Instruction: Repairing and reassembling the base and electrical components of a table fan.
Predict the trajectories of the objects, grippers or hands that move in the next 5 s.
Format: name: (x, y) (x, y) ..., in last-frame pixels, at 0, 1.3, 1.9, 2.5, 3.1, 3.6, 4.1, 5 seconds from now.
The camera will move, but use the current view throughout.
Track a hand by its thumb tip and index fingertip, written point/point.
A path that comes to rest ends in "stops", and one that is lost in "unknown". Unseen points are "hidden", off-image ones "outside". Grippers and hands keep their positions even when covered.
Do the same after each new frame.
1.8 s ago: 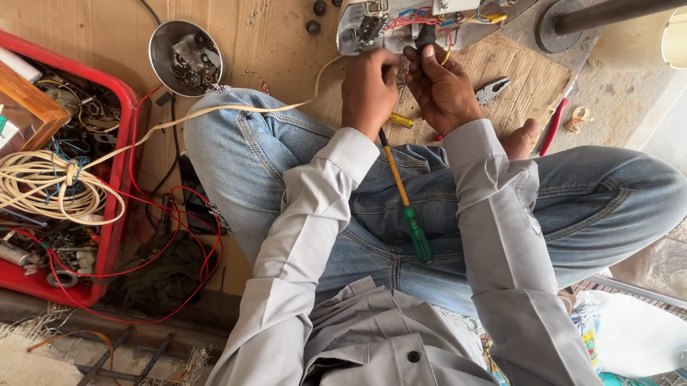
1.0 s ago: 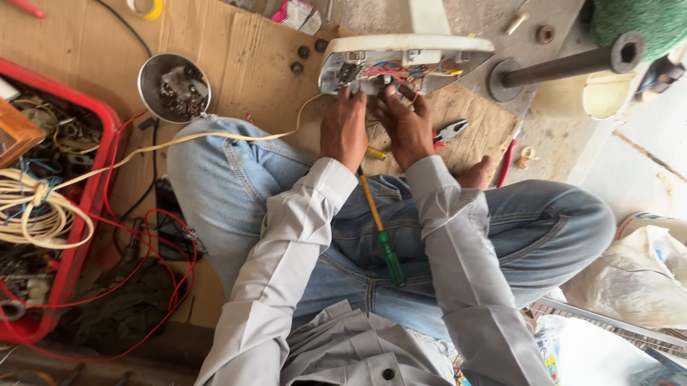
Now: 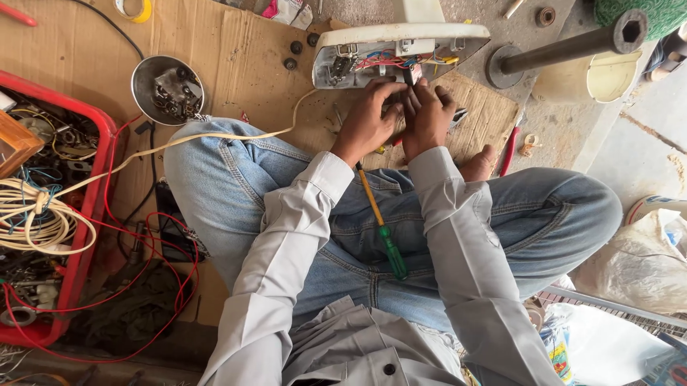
white table fan body with wired base: (395, 54) (390, 54) (390, 54) (393, 48) (372, 56) (382, 43) (374, 47) (371, 55)
long green-handled screwdriver: (382, 225) (382, 225) (378, 195) (377, 203) (367, 190) (368, 175) (366, 187) (365, 190)
left hand: (401, 107)/(405, 84) (313, 145)/(308, 120) (177, 141)/(124, 101) (330, 66)/(335, 35) (331, 75)/(330, 40) (332, 80)/(334, 34) (321, 73)/(325, 31) (241, 68)/(214, 27)
right hand: (425, 82)/(437, 83) (414, 109)/(415, 106) (353, 169)/(357, 161) (349, 174)/(351, 167) (345, 174)/(348, 167) (351, 168)/(351, 162) (344, 171)/(345, 163) (341, 166)/(341, 158)

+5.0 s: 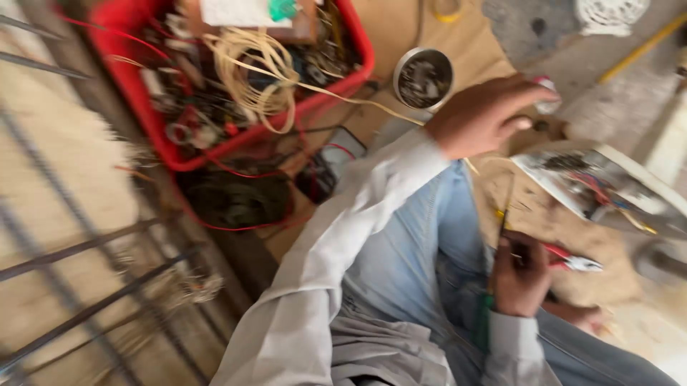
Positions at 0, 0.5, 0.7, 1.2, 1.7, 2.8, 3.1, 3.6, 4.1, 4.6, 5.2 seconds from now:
white table fan body with wired base: (601, 188) (601, 188) (601, 188) (601, 188) (601, 188) (601, 188) (601, 188) (601, 188) (610, 205) (602, 207) (617, 188)
long green-handled screwdriver: (497, 273) (490, 265) (496, 270) (499, 267) hidden (493, 250) (501, 240) (484, 281) stops
green plug on cream cord: (282, 9) (284, 17) (270, 6) hidden hidden hidden hidden (353, 43) stops
left hand: (520, 127)/(543, 95) (286, 20)/(271, 2) (268, 17)/outside (276, 16)/(280, 7) (261, 32)/(262, 28) (302, 31)/(303, 30) (388, 85)/(411, 53) (497, 149)/(536, 126) (525, 150)/(568, 118) (520, 162)/(541, 140) (531, 129)/(534, 118)
right hand: (501, 242)/(506, 237) (496, 238)/(501, 233) (502, 240)/(508, 236) (504, 238)/(510, 234) (490, 242)/(497, 235) (478, 243)/(482, 236) (482, 238)/(490, 228) (566, 289)/(579, 271) (530, 272)/(534, 254) (552, 289)/(557, 264) outside

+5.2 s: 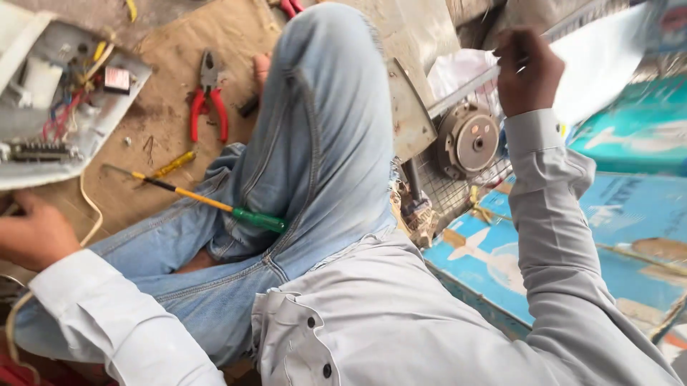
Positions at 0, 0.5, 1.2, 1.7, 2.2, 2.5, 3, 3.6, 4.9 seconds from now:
white table fan body with wired base: (59, 102) (21, 155) (21, 155) (21, 155) (21, 155) (21, 155) (21, 155) (21, 155) outside
off-white rusty cover plate: hidden hidden (163, 216) (80, 166) (50, 176) (56, 162) (64, 141) (84, 155) (9, 164)
left hand: (30, 201)/(13, 205) outside (40, 313)/outside (37, 234)/(8, 236) (38, 243)/(20, 244) (40, 260)/(11, 235) (90, 233)/(45, 241) (59, 229)/(33, 240) outside
right hand: (502, 49)/(499, 45) (404, 137)/(406, 115) (238, 138)/(220, 143) (159, 108)/(147, 121) (162, 138)/(153, 107) (107, 213)/(68, 175) (150, 126)/(138, 108) (122, 133)/(136, 104) (96, 141)/(104, 98)

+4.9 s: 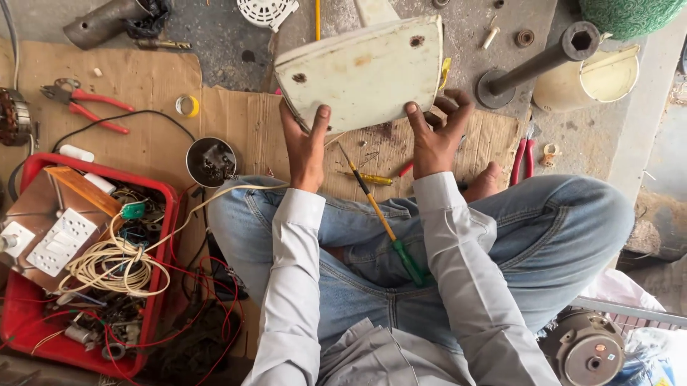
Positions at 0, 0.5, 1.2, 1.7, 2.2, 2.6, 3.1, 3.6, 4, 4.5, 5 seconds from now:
white table fan body with wired base: (360, 38) (368, 82) outside outside outside outside outside (336, 12) (333, 29) (335, 52) (324, 58)
off-white rusty cover plate: (363, 77) (367, 114) (339, 57) (341, 65) (344, 65) (355, 62) (352, 61) (336, 70) (345, 72) (343, 76) (348, 65)
left hand: (322, 106)/(298, 88) (339, 115)/(315, 97) (304, 108)/(287, 85) (271, 115)/(283, 83) (278, 113)/(254, 95) (278, 118)/(255, 109) (297, 114)/(254, 99) (302, 117)/(264, 108) (295, 121)/(303, 102) (306, 120)/(302, 105) (333, 111)/(333, 92)
right hand: (410, 106)/(442, 88) (420, 142)/(428, 125) (420, 103)/(460, 62) (416, 118)/(442, 98) (412, 116)/(438, 94) (418, 114)/(445, 112) (435, 101)/(454, 99) (421, 105)/(437, 74) (424, 102)/(440, 78) (412, 88)/(426, 61) (416, 122)/(409, 100)

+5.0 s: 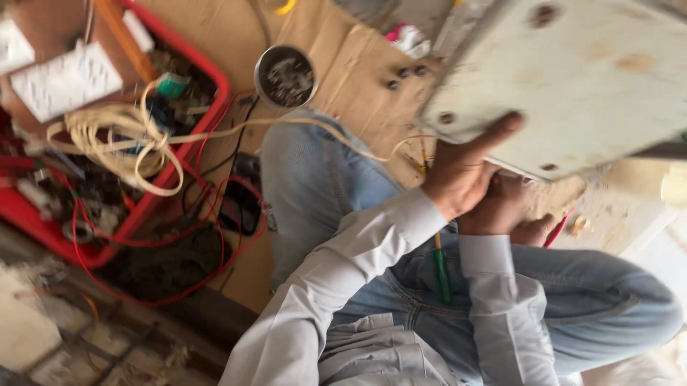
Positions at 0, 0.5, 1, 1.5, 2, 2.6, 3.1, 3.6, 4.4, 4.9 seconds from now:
white table fan body with wired base: (547, 64) (565, 54) (545, 65) (565, 83) (549, 85) (576, 86) (558, 92) (542, 58) (549, 60) (581, 99)
off-white rusty cover plate: (558, 86) (580, 76) (547, 81) (562, 95) (547, 93) (570, 101) (570, 109) (562, 115) (570, 120) (588, 113)
small black rubber foot: (393, 85) (442, 116) (499, 152) (568, 195) (565, 193) (559, 173) hidden hidden hidden (567, 180)
left hand: (512, 123)/(502, 98) (531, 130)/(524, 103) (506, 109)/(494, 85) (518, 119)/(519, 102) (501, 118)/(504, 105) (513, 121)/(513, 103) (537, 157)/(535, 130) (542, 147)/(545, 131) (550, 150)/(550, 134) (524, 135)/(517, 112)
right hand: (539, 171)/(536, 144) (448, 154)/(459, 136) (507, 200)/(515, 191) (551, 205)/(565, 201) (548, 199)/(563, 194) (554, 182)/(565, 175) (566, 206)/(565, 197) (573, 202)/(583, 200) (583, 195)/(594, 202) (490, 213)/(498, 210)

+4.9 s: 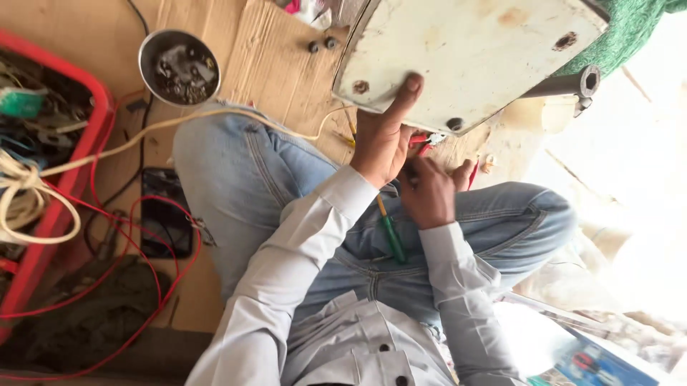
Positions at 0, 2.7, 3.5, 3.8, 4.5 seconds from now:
white table fan body with wired base: (456, 43) (455, 32) outside outside outside
off-white rusty cover plate: (464, 56) (493, 86) (457, 45) (449, 38) (455, 42)
left hand: (415, 87)/(406, 65) (448, 120)/(444, 99) (411, 88)/(406, 56) (404, 87)/(405, 62) (408, 80)/(407, 57)

